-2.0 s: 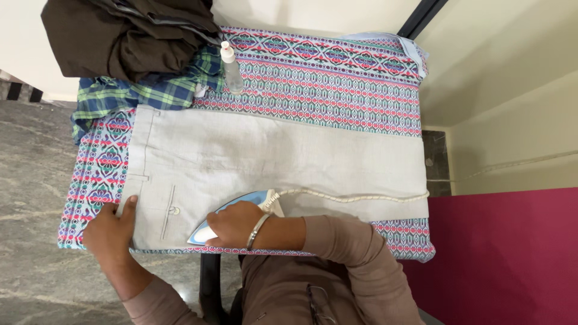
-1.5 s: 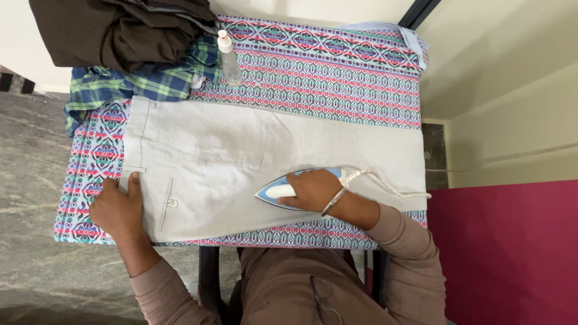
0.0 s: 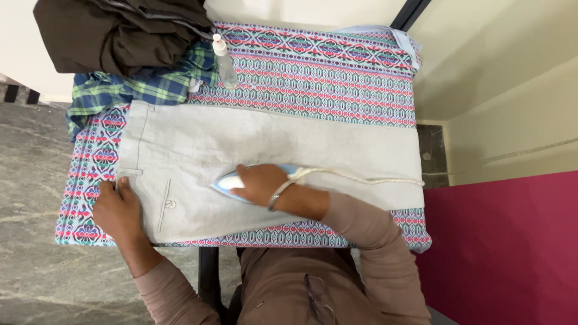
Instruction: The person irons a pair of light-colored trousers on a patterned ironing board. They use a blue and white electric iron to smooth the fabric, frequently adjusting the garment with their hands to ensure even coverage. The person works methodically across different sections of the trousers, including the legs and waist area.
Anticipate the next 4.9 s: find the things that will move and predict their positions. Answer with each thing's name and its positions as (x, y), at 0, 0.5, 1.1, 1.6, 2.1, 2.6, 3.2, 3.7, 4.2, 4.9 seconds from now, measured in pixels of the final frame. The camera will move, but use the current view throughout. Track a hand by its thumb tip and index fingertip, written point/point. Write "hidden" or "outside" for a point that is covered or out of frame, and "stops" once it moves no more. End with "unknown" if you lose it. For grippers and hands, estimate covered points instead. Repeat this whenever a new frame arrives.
blue and white electric iron: (255, 183) (218, 182) (312, 175) (243, 170) (277, 166) (229, 161) (284, 166) (243, 162) (275, 152) (238, 133)
left hand: (124, 178)/(117, 192) (121, 178)/(115, 191) (129, 178)/(117, 186) (143, 141)/(120, 150) (129, 141)/(119, 152) (130, 140)/(118, 151) (132, 140)/(119, 150) (131, 141)/(118, 149) (131, 140)/(119, 151) (141, 140)/(124, 146)
right hand: (233, 191)/(241, 173) (189, 189)/(202, 178) (294, 176)/(309, 163) (222, 178)/(233, 162) (254, 167)/(269, 154) (204, 164)/(217, 151) (262, 168)/(277, 155) (220, 166)/(235, 156) (252, 145)/(268, 135) (213, 126)/(228, 114)

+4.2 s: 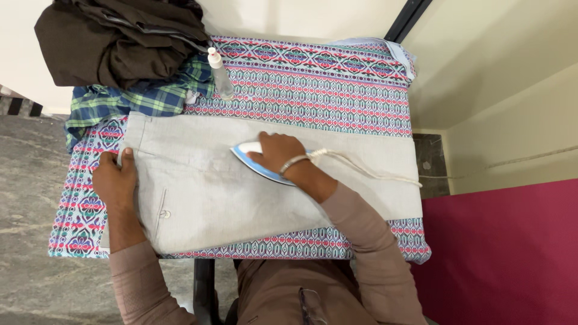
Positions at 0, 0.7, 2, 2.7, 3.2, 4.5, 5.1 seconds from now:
blue and white electric iron: (271, 162) (235, 144) (290, 179) (220, 224) (286, 203) (218, 162) (248, 166)
left hand: (129, 150)/(117, 162) (140, 151)/(122, 156) (129, 151)/(117, 152) stops
right hand: (248, 155)/(265, 145) (210, 136)/(225, 124) (269, 181)/(283, 166) (193, 246)/(204, 227) (264, 217)/(274, 199) (188, 162)/(203, 150) (226, 163)/(243, 152)

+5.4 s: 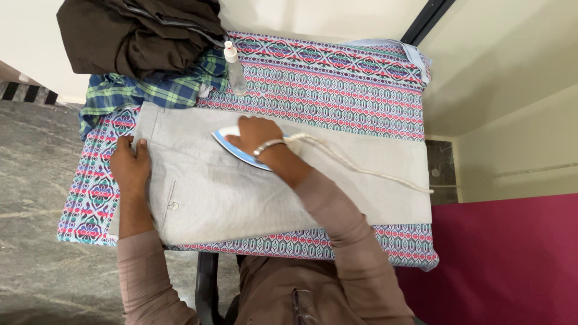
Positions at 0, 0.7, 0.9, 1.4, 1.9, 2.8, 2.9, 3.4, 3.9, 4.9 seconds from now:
blue and white electric iron: (249, 146) (237, 136) (230, 132) (203, 119) (248, 133) (328, 151) (325, 155) (250, 171) (208, 180) (209, 226)
left hand: (144, 141)/(133, 140) (145, 138)/(129, 135) (151, 129)/(132, 125) (154, 87)/(148, 92) (171, 120)/(154, 100) (186, 141)/(183, 121) (203, 162)/(202, 140) (190, 214)/(166, 171) (134, 197)/(124, 185) (119, 212)/(104, 200)
right hand: (226, 137)/(244, 130) (217, 131)/(230, 118) (212, 126)/(217, 110) (179, 109)/(189, 98) (228, 124)/(235, 112) (309, 145)/(321, 131) (308, 153)/(321, 141) (231, 176)/(244, 163) (182, 186)/(193, 174) (184, 245)/(198, 229)

